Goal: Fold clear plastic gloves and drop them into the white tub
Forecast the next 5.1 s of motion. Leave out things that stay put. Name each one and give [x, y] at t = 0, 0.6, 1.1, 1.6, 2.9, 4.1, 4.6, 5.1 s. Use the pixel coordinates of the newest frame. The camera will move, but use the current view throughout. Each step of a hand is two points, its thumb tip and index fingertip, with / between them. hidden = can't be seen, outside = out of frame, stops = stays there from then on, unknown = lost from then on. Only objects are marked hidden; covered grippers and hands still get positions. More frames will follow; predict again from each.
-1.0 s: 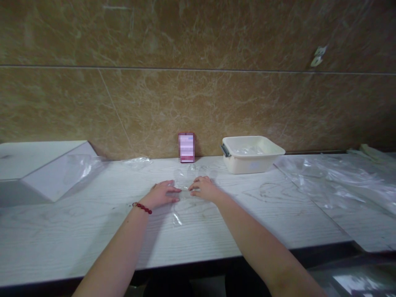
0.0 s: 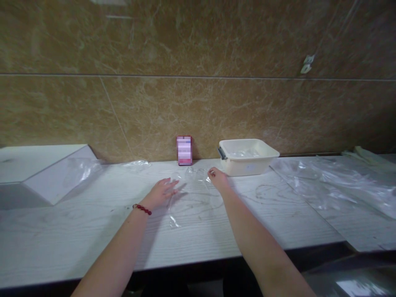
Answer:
clear plastic glove: [189, 193] [195, 190] [194, 190] [195, 190] [195, 191] [192, 192] [190, 196] [190, 182]
left hand: [176, 192]/[178, 183] [205, 190]/[207, 187] [198, 176]/[196, 173] [194, 182]/[197, 179] [196, 188]/[197, 184] [182, 178]/[185, 175] [176, 183]/[180, 181] [172, 182]/[180, 181]
right hand: [209, 173]/[209, 173] [209, 178]/[209, 166] [202, 185]/[199, 168] [211, 182]/[207, 180] [206, 189]/[204, 181] [205, 189]/[202, 181] [208, 220]/[206, 216] [204, 192]/[202, 192]

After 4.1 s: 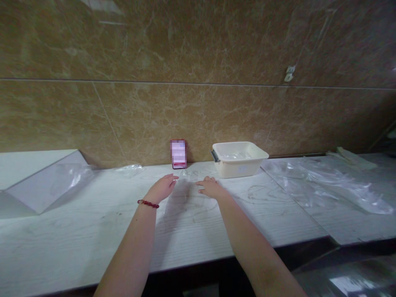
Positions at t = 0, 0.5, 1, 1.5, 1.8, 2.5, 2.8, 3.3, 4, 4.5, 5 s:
clear plastic glove: [186, 195] [184, 199] [183, 185] [187, 181] [186, 181] [184, 179] [185, 178] [182, 180] [184, 178] [185, 179] [187, 180]
left hand: [176, 181]/[179, 178] [170, 187]/[174, 185] [166, 185]/[174, 185] [178, 183]/[179, 183] [175, 180]/[174, 184] [172, 177]/[172, 178] [170, 176]/[171, 178] [169, 176]/[167, 173] [186, 189]/[185, 180] [187, 189]/[186, 181] [182, 187]/[177, 178]
right hand: [199, 192]/[196, 183] [202, 222]/[200, 218] [197, 194]/[195, 195] [195, 176]/[197, 176] [197, 179]/[198, 180] [194, 173]/[197, 175] [194, 178]/[195, 179] [196, 177]/[196, 178] [198, 178]/[199, 177] [187, 185]/[187, 178] [199, 179]/[200, 174]

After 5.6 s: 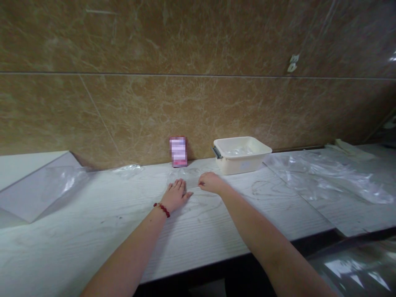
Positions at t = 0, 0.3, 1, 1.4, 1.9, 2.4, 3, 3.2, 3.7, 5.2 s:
clear plastic glove: [187, 179] [187, 179] [182, 187] [183, 189] [181, 191] [182, 191] [184, 189] [183, 186] [186, 188] [182, 178]
right hand: [201, 186]/[200, 187] [199, 185]/[197, 184] [192, 184]/[192, 186] [192, 182]/[191, 184] [192, 180]/[191, 183] [193, 181]/[191, 180] [198, 181]/[197, 181] [199, 181]/[199, 182] [198, 182]/[196, 182] [189, 184]/[192, 179]

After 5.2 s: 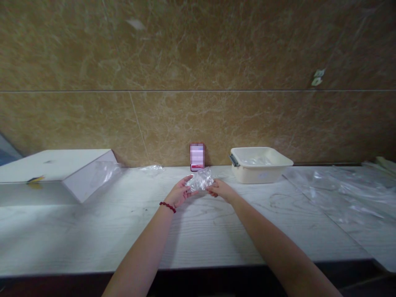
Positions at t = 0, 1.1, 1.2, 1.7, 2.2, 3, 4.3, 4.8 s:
clear plastic glove: [200, 181] [203, 192] [202, 192] [204, 185] [212, 183] [256, 151] hidden [246, 163]
left hand: [192, 188]/[192, 176] [197, 183]/[199, 185] [197, 182]/[198, 184] [196, 179]/[196, 175] [202, 182]/[205, 173] [208, 194]/[213, 184] [178, 180]/[177, 178] [178, 181]/[178, 178]
right hand: [207, 187]/[209, 183] [208, 181]/[207, 186] [207, 183]/[207, 188] [213, 176]/[211, 179] [224, 172]/[224, 185] [261, 151]/[260, 153] unknown

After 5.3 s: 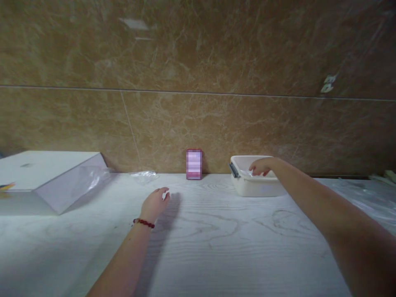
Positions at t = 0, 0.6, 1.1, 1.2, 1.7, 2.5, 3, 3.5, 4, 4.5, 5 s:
clear plastic glove: hidden [144, 177] [146, 168] [153, 170] [190, 207] [215, 214] [208, 196] [200, 178] [198, 180] [198, 186] [196, 189]
left hand: [169, 194]/[169, 190] [148, 183]/[145, 177] [147, 166]/[147, 167] [149, 160]/[150, 161] [194, 180]/[193, 178] [190, 184]/[189, 182] [185, 171]/[184, 163] [181, 157]/[180, 148] [186, 158]/[185, 148] [189, 169]/[182, 156] [182, 162]/[181, 163]
right hand: [254, 174]/[252, 172] [236, 211]/[234, 212] [232, 213]/[230, 215] [232, 210]/[229, 211] [203, 199]/[210, 178] [227, 195]/[223, 191] [224, 187]/[220, 180] [219, 175]/[216, 173] [210, 182]/[214, 166] [211, 168]/[207, 168] [212, 163]/[209, 167]

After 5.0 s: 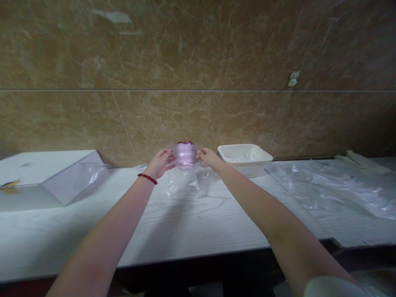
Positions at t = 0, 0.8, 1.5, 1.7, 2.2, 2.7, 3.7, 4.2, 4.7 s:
clear plastic glove: [185, 173] [184, 189] [184, 194] [184, 194] [181, 196] [186, 194] stops
left hand: [172, 152]/[172, 152] [173, 207]/[175, 207] [191, 211]/[188, 193] [187, 214]/[185, 193] [172, 199]/[174, 188] [186, 187]/[188, 180] [201, 205]/[201, 193] unknown
right hand: [198, 151]/[196, 155] [200, 202]/[193, 202] [188, 192]/[188, 182] [193, 186]/[193, 177] [185, 212]/[184, 196] [184, 213]/[184, 196] [212, 184]/[212, 184] [210, 186]/[209, 187] [205, 193]/[205, 183]

